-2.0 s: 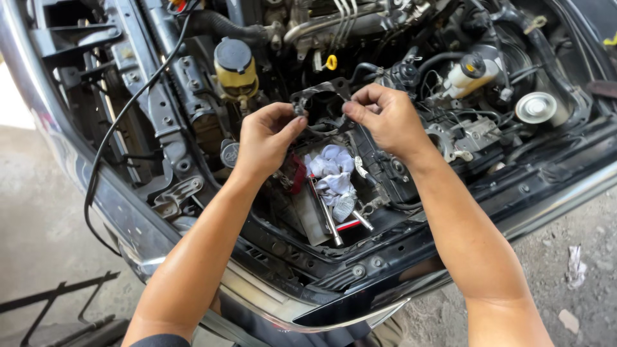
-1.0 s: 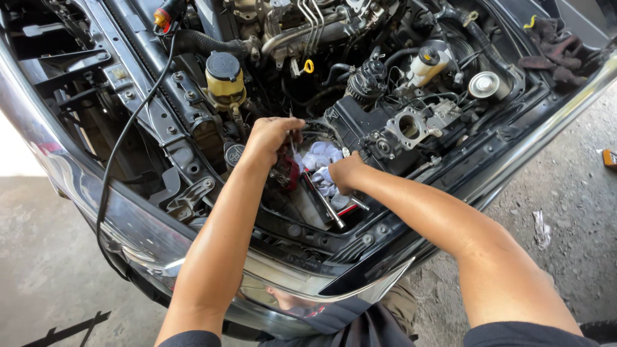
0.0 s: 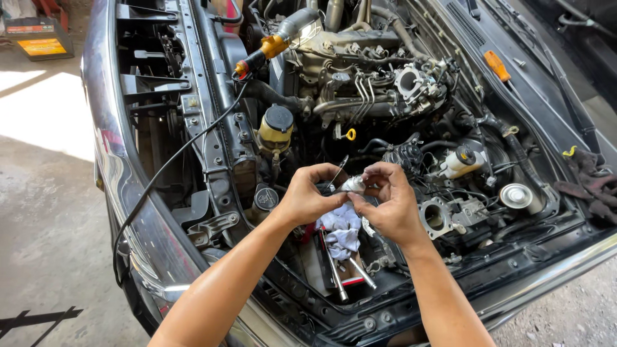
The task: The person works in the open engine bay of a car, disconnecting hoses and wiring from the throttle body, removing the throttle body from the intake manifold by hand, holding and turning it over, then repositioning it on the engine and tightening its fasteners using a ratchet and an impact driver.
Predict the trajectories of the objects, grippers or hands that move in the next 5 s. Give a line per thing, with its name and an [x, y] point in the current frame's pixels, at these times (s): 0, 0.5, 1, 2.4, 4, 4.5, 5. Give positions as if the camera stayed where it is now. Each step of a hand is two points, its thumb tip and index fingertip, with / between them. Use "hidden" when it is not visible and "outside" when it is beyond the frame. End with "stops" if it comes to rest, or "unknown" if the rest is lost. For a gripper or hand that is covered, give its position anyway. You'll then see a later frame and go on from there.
square metal gasket: [338, 173] [341, 172] [339, 173] [318, 176] hidden [334, 163] [357, 170]
silver sealant tube: [351, 185] [350, 188] [350, 186] [356, 239] [343, 252] stops
left hand: [346, 197]/[346, 184] [343, 197]/[343, 187] [342, 197]/[343, 186] [324, 190]/[319, 187] [373, 202]/[377, 194] [317, 177]/[323, 172] [339, 184]/[346, 174]
right hand: [352, 199]/[366, 170] [352, 201]/[365, 172] [352, 197]/[359, 174] [355, 225]/[366, 196] [372, 171]/[366, 163] [392, 173]/[390, 167] [375, 194]/[375, 173]

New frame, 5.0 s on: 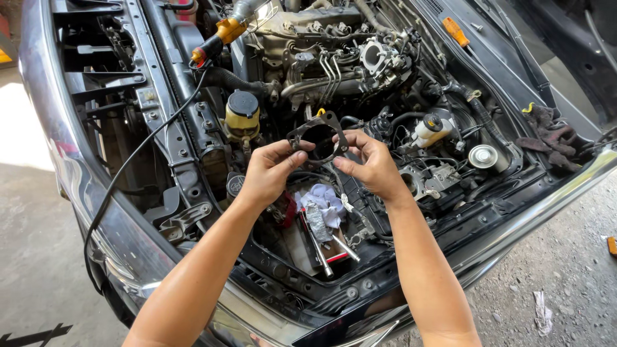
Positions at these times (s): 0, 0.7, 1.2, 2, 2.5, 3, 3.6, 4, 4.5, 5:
left hand: [303, 156]/[310, 147] [320, 169]/[319, 163] [318, 170]/[315, 168] [311, 163]/[311, 159] [312, 167]/[310, 162] [311, 159]/[310, 162] [309, 159]/[305, 161] [300, 156]/[298, 154] [295, 154]/[292, 149] [299, 156]/[295, 159]
right hand: [338, 162]/[337, 143] [331, 160]/[325, 148] [338, 155]/[335, 147] [330, 156]/[329, 152] [335, 147]/[332, 143] [320, 160]/[327, 155] [329, 151]/[330, 147] [335, 146]/[333, 152] [325, 168]/[331, 165] [338, 153]/[334, 142]

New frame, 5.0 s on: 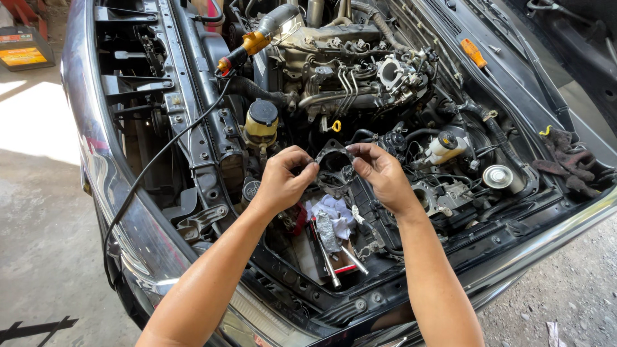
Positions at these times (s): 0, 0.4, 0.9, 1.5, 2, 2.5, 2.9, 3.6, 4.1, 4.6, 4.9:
square metal gasket: [334, 163] [337, 184] [331, 152] [355, 141] [332, 159] [336, 163] [328, 191] [328, 181] [338, 158] [328, 148] [327, 151]
left hand: [315, 165]/[311, 168] [322, 179]/[317, 173] [317, 171]/[317, 168] [311, 162]/[310, 151] [310, 160]/[306, 158] [321, 165]/[309, 165] [322, 170]/[311, 165] [317, 163]/[306, 161] [321, 170]/[311, 166] [318, 173]/[309, 167] [314, 174]/[305, 169]
right hand: [354, 165]/[349, 153] [352, 166]/[356, 171] [386, 148]/[363, 148] [352, 167]/[352, 162] [338, 179]/[337, 176] [355, 159]/[357, 161] [340, 174]/[347, 177] [350, 168]/[348, 167] [367, 150]/[358, 153] [348, 171]/[345, 162] [343, 169]/[341, 164]

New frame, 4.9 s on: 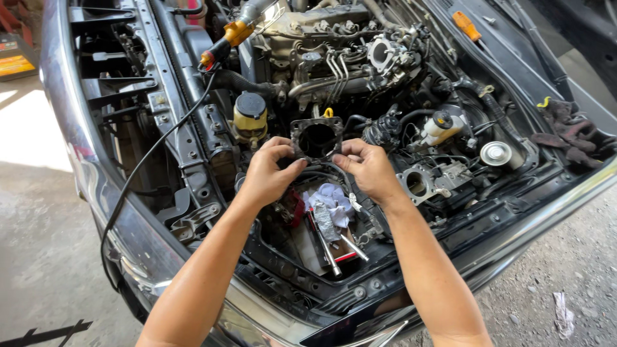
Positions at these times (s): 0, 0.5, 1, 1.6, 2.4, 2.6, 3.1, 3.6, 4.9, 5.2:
square metal gasket: [316, 140] [316, 142] [313, 148] [376, 41] [379, 44] [380, 45] [379, 43] [378, 43] [383, 42] [383, 42]
white cloth rag: [335, 206] [335, 206] [335, 206] [335, 206] [335, 206] [335, 206] [335, 206] [335, 206] [337, 206] [343, 169]
left hand: [304, 164]/[296, 159] [297, 161]/[291, 160] [297, 163]/[290, 159] [305, 149]/[294, 147] [307, 154]/[295, 149] [307, 155]/[295, 149] [306, 155]/[295, 149] [305, 154]/[294, 147] [318, 214]/[312, 207] [335, 179]/[330, 180]
right hand: [334, 156]/[332, 152] [326, 164]/[332, 165] [328, 169]/[333, 169] [389, 54]/[397, 54] [388, 40]/[397, 39] [389, 42]/[397, 40] [388, 43]/[395, 35] [385, 47]/[389, 42] [342, 192]/[346, 190] [354, 149]/[352, 151]

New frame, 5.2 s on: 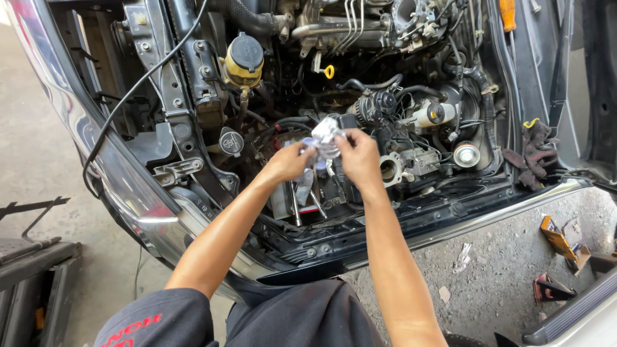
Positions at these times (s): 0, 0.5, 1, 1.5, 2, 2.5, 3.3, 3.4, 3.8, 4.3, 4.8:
white cloth rag: [324, 141] [306, 156] [327, 165] [346, 154] [355, 148] [346, 163] [350, 184] [357, 189] [404, 173] [386, 157] [391, 160]
left hand: [314, 150]/[310, 146] [306, 157]/[311, 157] [317, 173]/[327, 158] [330, 112]/[326, 104] [350, 153]/[365, 159] [351, 165]/[355, 154] [338, 175]/[337, 176] [344, 175]/[341, 178] [398, 180]/[393, 163] [385, 152]/[375, 125] [394, 166]/[386, 126]
right hand: [337, 138]/[335, 136] [309, 175]/[311, 173] [323, 185]/[324, 183] [359, 178]/[361, 180] [373, 140]/[361, 141] [365, 175]/[353, 156] [358, 192]/[355, 185] [361, 192]/[360, 188] [422, 161]/[411, 152] [389, 149]/[382, 148] [383, 170]/[376, 156]

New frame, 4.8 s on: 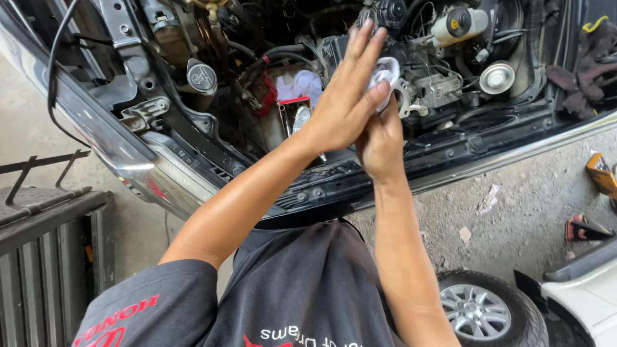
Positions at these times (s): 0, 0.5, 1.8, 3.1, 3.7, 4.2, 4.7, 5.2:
white cloth rag: [384, 79] [377, 84] [570, 63] [546, 69] stops
left hand: [385, 85]/[375, 30] [366, 58]/[356, 83] [288, 102]/[287, 93] [300, 105]/[293, 109] [274, 88]/[270, 84] [278, 76]/[277, 69] [281, 74]/[281, 66] [281, 73]/[280, 65]
right hand: [375, 94]/[368, 76] [378, 85]/[360, 84] [574, 84]/[606, 67] [502, 116]/[513, 104] [289, 115]/[283, 114] [283, 111]/[283, 115] [278, 105]/[283, 105] [277, 108]/[276, 98]

